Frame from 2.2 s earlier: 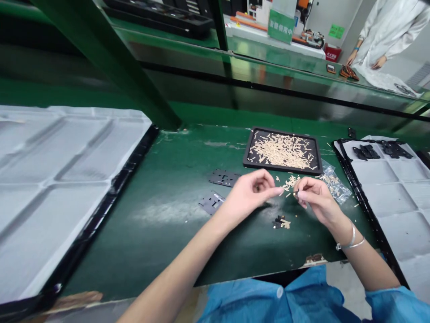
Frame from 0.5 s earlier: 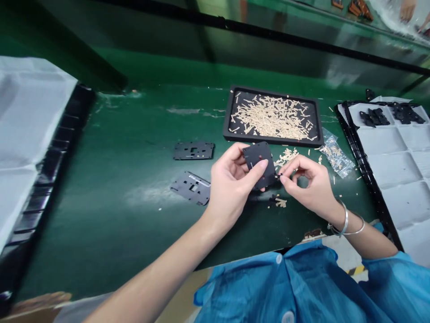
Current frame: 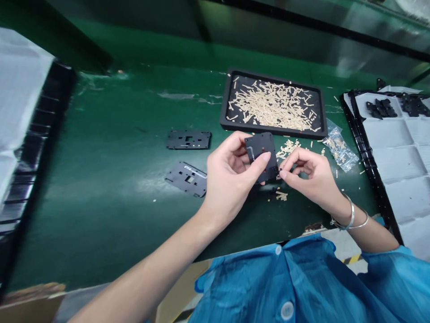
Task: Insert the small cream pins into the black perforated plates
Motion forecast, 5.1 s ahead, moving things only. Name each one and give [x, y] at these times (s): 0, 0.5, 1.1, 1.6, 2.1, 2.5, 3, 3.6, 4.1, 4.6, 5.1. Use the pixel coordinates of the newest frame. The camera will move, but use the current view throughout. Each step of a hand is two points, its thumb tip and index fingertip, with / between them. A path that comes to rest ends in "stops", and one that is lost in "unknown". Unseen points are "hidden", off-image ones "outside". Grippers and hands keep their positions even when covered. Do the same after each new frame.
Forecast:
right hand: [279, 175]/[287, 179] [282, 173]/[290, 179] [277, 172]/[286, 176] [275, 174]/[286, 175] [272, 176]/[285, 174] [272, 176]/[285, 175] [271, 174]/[283, 174] [270, 180]/[280, 170] [274, 171]/[285, 172] [272, 173]/[286, 173] [274, 177]/[283, 172]

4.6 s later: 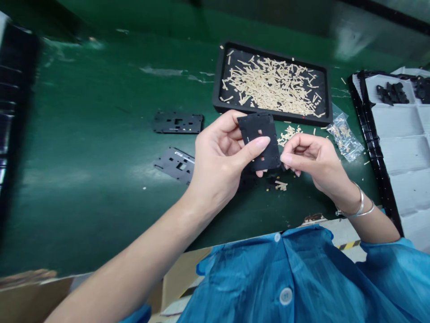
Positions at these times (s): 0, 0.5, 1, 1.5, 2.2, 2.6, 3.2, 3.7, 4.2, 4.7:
black perforated plate: [259, 142] [263, 135] [267, 135] [268, 137] [278, 137] [276, 140] [302, 156] [301, 154] [308, 157] [303, 156]
left hand: [277, 140]/[259, 131] [274, 138]/[255, 132] [275, 137]/[256, 131] [276, 138]/[258, 134] [293, 149]/[278, 127] [282, 142]/[271, 131] [294, 164]/[298, 158] [293, 168]/[298, 147] [297, 169]/[300, 152] [292, 170]/[294, 148]
right hand: [271, 160]/[286, 161] [272, 165]/[283, 160] [281, 153]/[284, 161] [276, 167]/[286, 163] [273, 169]/[285, 166] [278, 156]/[284, 157] [290, 155]/[291, 161] [293, 153]/[301, 157] [293, 152]/[299, 160] [288, 154]/[299, 161]

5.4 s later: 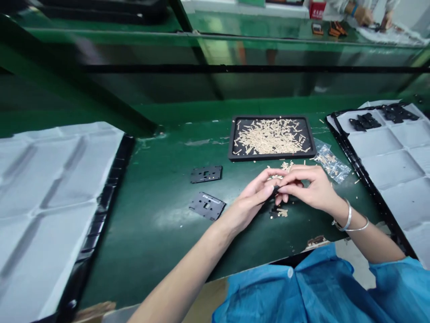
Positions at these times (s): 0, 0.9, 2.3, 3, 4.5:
black perforated plate: [273, 194] [280, 98] [277, 107] stops
left hand: [276, 186]/[287, 177] [244, 165]/[243, 148] [277, 179]/[273, 190] [278, 186]/[275, 198] [276, 180]/[278, 187]
right hand: [278, 186]/[276, 191] [292, 108]/[288, 109] [277, 181]/[280, 183] [279, 181]/[281, 184] [293, 162]/[289, 167]

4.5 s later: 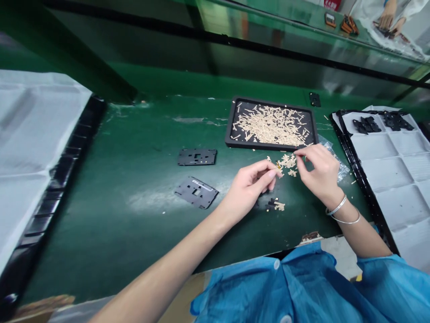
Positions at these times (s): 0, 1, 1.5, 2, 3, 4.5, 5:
black perforated plate: [245, 200] [245, 200] [245, 200] [245, 200] [245, 200] [270, 176] [262, 169]
small pin with black tip: [279, 171] [275, 171] [276, 173] [280, 174] [279, 180] [284, 183] [280, 180]
left hand: [279, 172]/[280, 181] [273, 174]/[276, 187] [272, 177]/[275, 185] [278, 179]/[279, 189] [283, 178]/[274, 190] [278, 172]/[268, 170] [268, 165]/[253, 165]
right hand: [298, 156]/[292, 160] [279, 173]/[276, 176] [279, 174]/[278, 179] [300, 153]/[295, 158] [283, 180]/[283, 187] [279, 184]/[286, 182] [282, 182]/[285, 185]

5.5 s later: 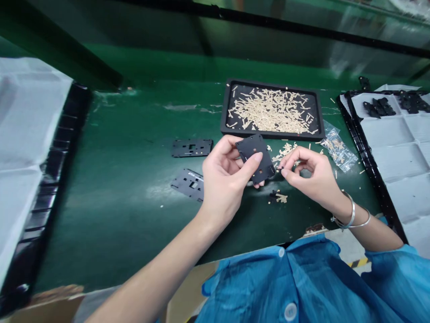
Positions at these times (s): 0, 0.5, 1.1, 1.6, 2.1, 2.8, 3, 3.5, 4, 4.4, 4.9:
left hand: [264, 153]/[248, 153] [268, 156]/[252, 155] [269, 157]/[252, 156] [271, 160]/[253, 156] [274, 164]/[253, 157] [276, 164]/[253, 156] [276, 164]/[254, 157] [273, 164]/[252, 155] [272, 165]/[255, 155] [272, 160]/[252, 155] [273, 161]/[253, 157]
right hand: [282, 172]/[287, 176] [279, 175]/[284, 178] [277, 175]/[283, 179] [276, 177]/[282, 177] [275, 179]/[282, 178] [275, 179]/[281, 178] [275, 179]/[282, 178] [271, 181]/[282, 178] [271, 180]/[281, 178] [273, 169]/[280, 172] [271, 173]/[280, 175]

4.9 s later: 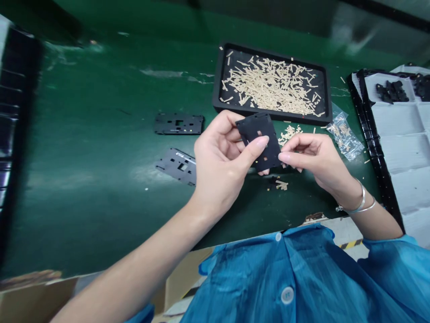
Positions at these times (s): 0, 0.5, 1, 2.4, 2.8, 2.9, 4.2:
black perforated plate: [259, 142] [259, 141] [255, 141] [258, 141] [258, 140] [258, 139] [268, 139]
right hand: [273, 156]/[283, 159] [277, 156]/[288, 157] [282, 154]/[284, 160] [273, 156]/[288, 156] [282, 147]/[287, 151] [284, 145]/[287, 152] [292, 143]/[297, 147]

